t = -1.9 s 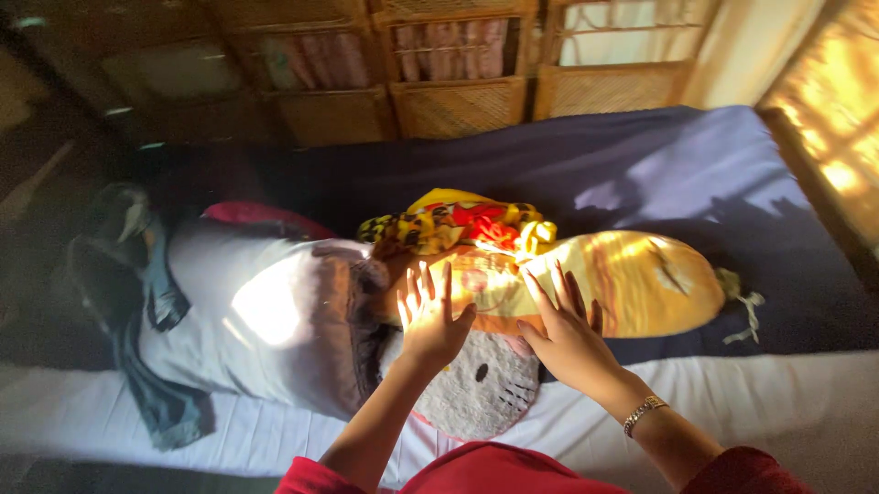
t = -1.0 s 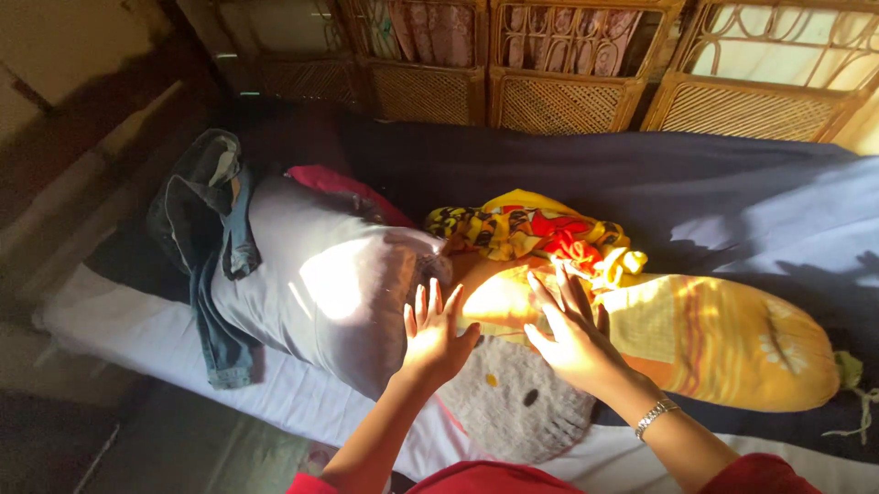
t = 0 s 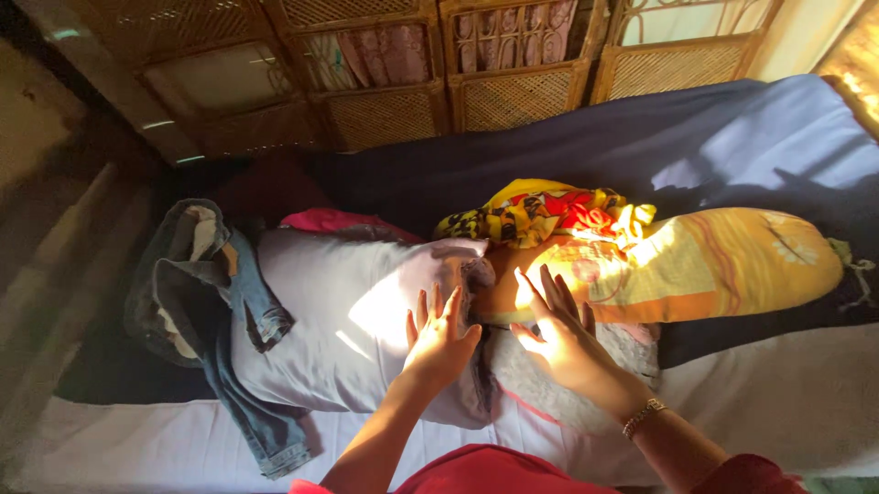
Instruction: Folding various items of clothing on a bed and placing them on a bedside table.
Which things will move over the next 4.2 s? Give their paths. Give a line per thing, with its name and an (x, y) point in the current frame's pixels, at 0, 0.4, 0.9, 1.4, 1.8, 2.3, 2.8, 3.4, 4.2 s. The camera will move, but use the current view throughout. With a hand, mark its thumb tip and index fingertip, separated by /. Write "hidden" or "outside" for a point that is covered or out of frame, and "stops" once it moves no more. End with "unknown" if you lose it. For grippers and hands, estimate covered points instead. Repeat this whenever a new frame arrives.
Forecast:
left hand: (479, 331)/(455, 286) (522, 331)/(494, 287) (525, 341)/(491, 301) (489, 335)/(458, 297) (446, 331)/(426, 291) (415, 334)/(396, 287) (416, 322)/(393, 278) (420, 318)/(392, 280) (405, 316)/(380, 278)
right hand: (513, 334)/(521, 271) (566, 335)/(568, 280) (579, 334)/(574, 278) (537, 328)/(534, 277) (484, 328)/(491, 276) (450, 338)/(462, 282) (453, 319)/(459, 264) (461, 317)/(456, 261) (437, 309)/(438, 260)

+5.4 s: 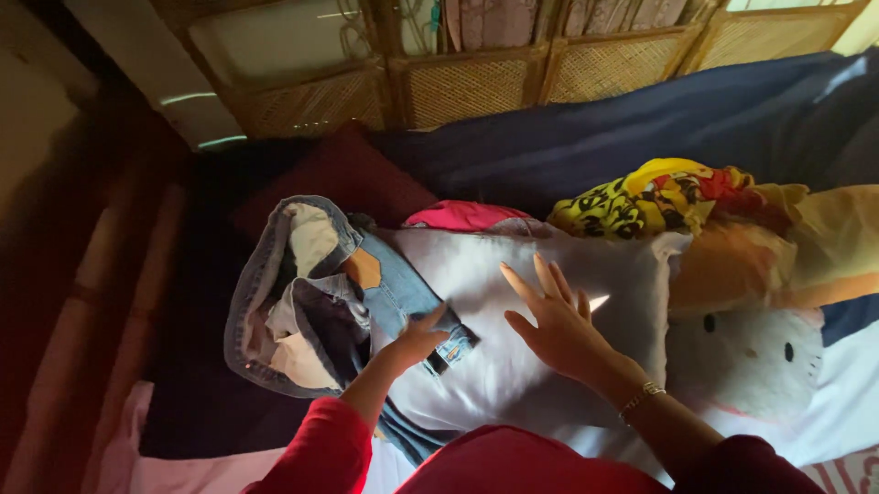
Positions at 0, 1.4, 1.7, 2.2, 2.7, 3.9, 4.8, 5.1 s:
blue denim jacket with tan patches: (341, 302) (366, 335) (395, 323) (458, 336) (563, 395) (750, 433) (793, 406) (790, 407)
left hand: (449, 335)/(441, 302) (538, 348)/(529, 282) (526, 338)/(516, 285) (535, 358)/(509, 282) (579, 360)/(584, 320) (711, 348)/(710, 278) (611, 360)/(577, 334) (600, 334)/(592, 321)
right hand: (508, 318)/(504, 268) (548, 314)/(541, 300) (599, 305)/(602, 292) (743, 281)/(748, 262) (878, 294)/(863, 281) (732, 322)/(692, 323) outside/(832, 284) outside/(848, 290)

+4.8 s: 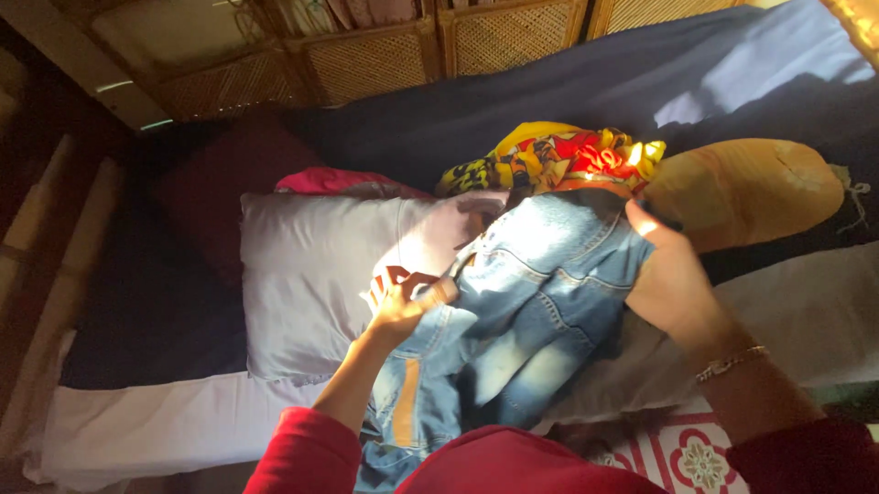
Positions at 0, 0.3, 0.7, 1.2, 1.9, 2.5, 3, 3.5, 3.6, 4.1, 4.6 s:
blue denim jacket with tan patches: (515, 316) (519, 317) (584, 315) (689, 372) (710, 341) (688, 329) (677, 274) (705, 347) (705, 355) (707, 348) (710, 359)
left hand: (447, 300)/(432, 280) (450, 279)/(453, 270) (513, 237)/(507, 239) (747, 274)/(702, 273) (674, 373)/(592, 284) (601, 323)/(596, 309) (601, 193)/(602, 169) (734, 295)/(683, 257) (724, 285)/(675, 263) (642, 256)/(641, 248) (565, 236)/(566, 276)
right hand: (630, 207)/(584, 211) (633, 211)/(594, 216) (722, 208)/(716, 206) (703, 349)/(711, 235) (759, 285)/(763, 258) (773, 265)/(777, 243) (788, 227)/(771, 200) (753, 263)/(739, 243) (741, 281)/(725, 250) (748, 294)/(745, 255) (777, 290)/(778, 257)

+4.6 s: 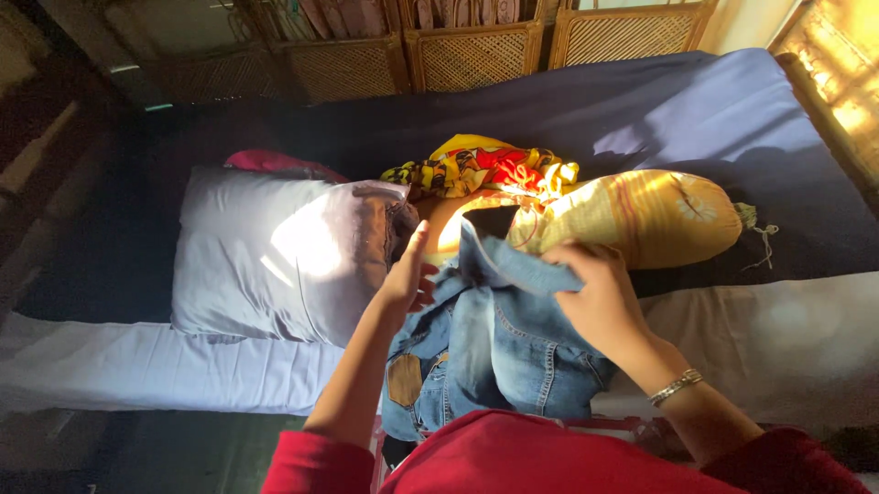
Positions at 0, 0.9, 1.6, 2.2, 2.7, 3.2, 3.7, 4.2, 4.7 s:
blue denim jacket with tan patches: (494, 336) (503, 345) (509, 344) (506, 346) (518, 295) (557, 293) (534, 300) (509, 266) (501, 292)
left hand: (420, 227)/(438, 269) (419, 264)/(444, 258) (490, 293)/(470, 289) (509, 264)/(520, 252) (478, 256)/(498, 241) (518, 281)/(535, 255) (452, 248)/(443, 241) (411, 189)/(387, 182) (498, 176)/(470, 202)
right hand: (559, 283)/(554, 253) (565, 312)/(547, 294) (576, 279)/(590, 255) (548, 292)/(548, 273) (576, 244)/(549, 237) (631, 195)/(601, 184) (611, 236)/(599, 231) (606, 187)/(612, 189) (515, 237)/(518, 236)

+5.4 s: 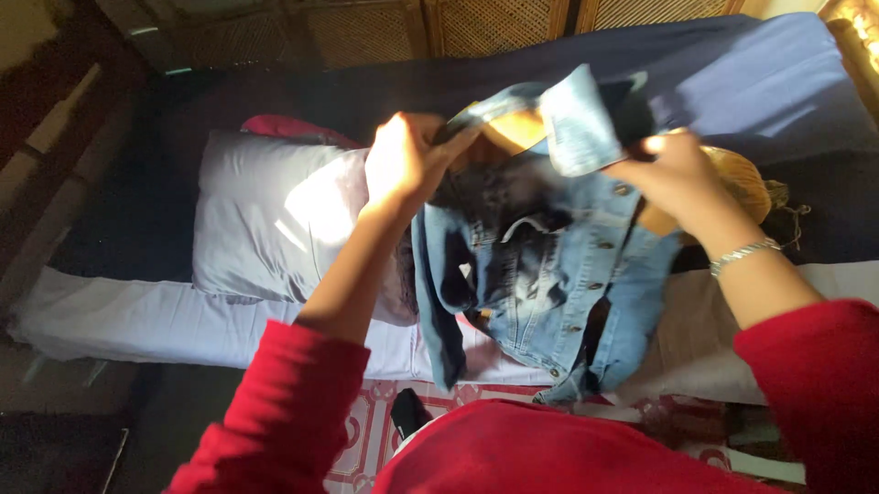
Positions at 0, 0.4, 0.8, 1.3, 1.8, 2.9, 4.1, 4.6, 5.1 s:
blue denim jacket with tan patches: (543, 247) (504, 259) (495, 271) (493, 273) (493, 276) (524, 280) (521, 257) (531, 250) (561, 262)
left hand: (477, 130)/(448, 143) (405, 159)/(399, 158) (402, 175)/(390, 175) (407, 179)/(396, 178) (416, 180)/(409, 181) (404, 189)/(415, 200) (518, 186)/(515, 176) (481, 146)/(456, 145) (555, 306)/(458, 196)
right hand: (615, 165)/(655, 143) (608, 193)/(603, 173) (608, 227)/(598, 187) (599, 250)/(585, 224) (583, 259)/(576, 246) (660, 207)/(658, 200) (571, 274)/(617, 211) (552, 229)/(554, 228) (584, 171)/(577, 172)

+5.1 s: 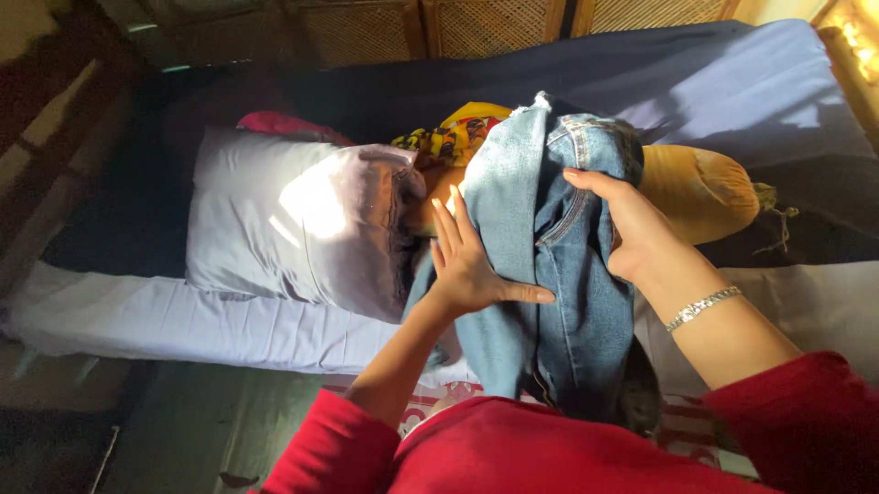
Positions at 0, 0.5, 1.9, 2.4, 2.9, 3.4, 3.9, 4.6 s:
blue denim jacket with tan patches: (549, 261) (520, 263) (501, 270) (531, 274) (634, 315) (817, 411) outside outside
left hand: (545, 304)/(449, 197) (515, 279)/(505, 253) (426, 190)/(460, 200) (472, 180)/(504, 189) (599, 204)/(622, 230) (825, 282)/(822, 301) outside outside
right hand: (570, 172)/(564, 172) (561, 189)/(539, 200) (578, 227)/(561, 229) (624, 243)/(603, 240) (758, 305)/(715, 338) outside outside outside

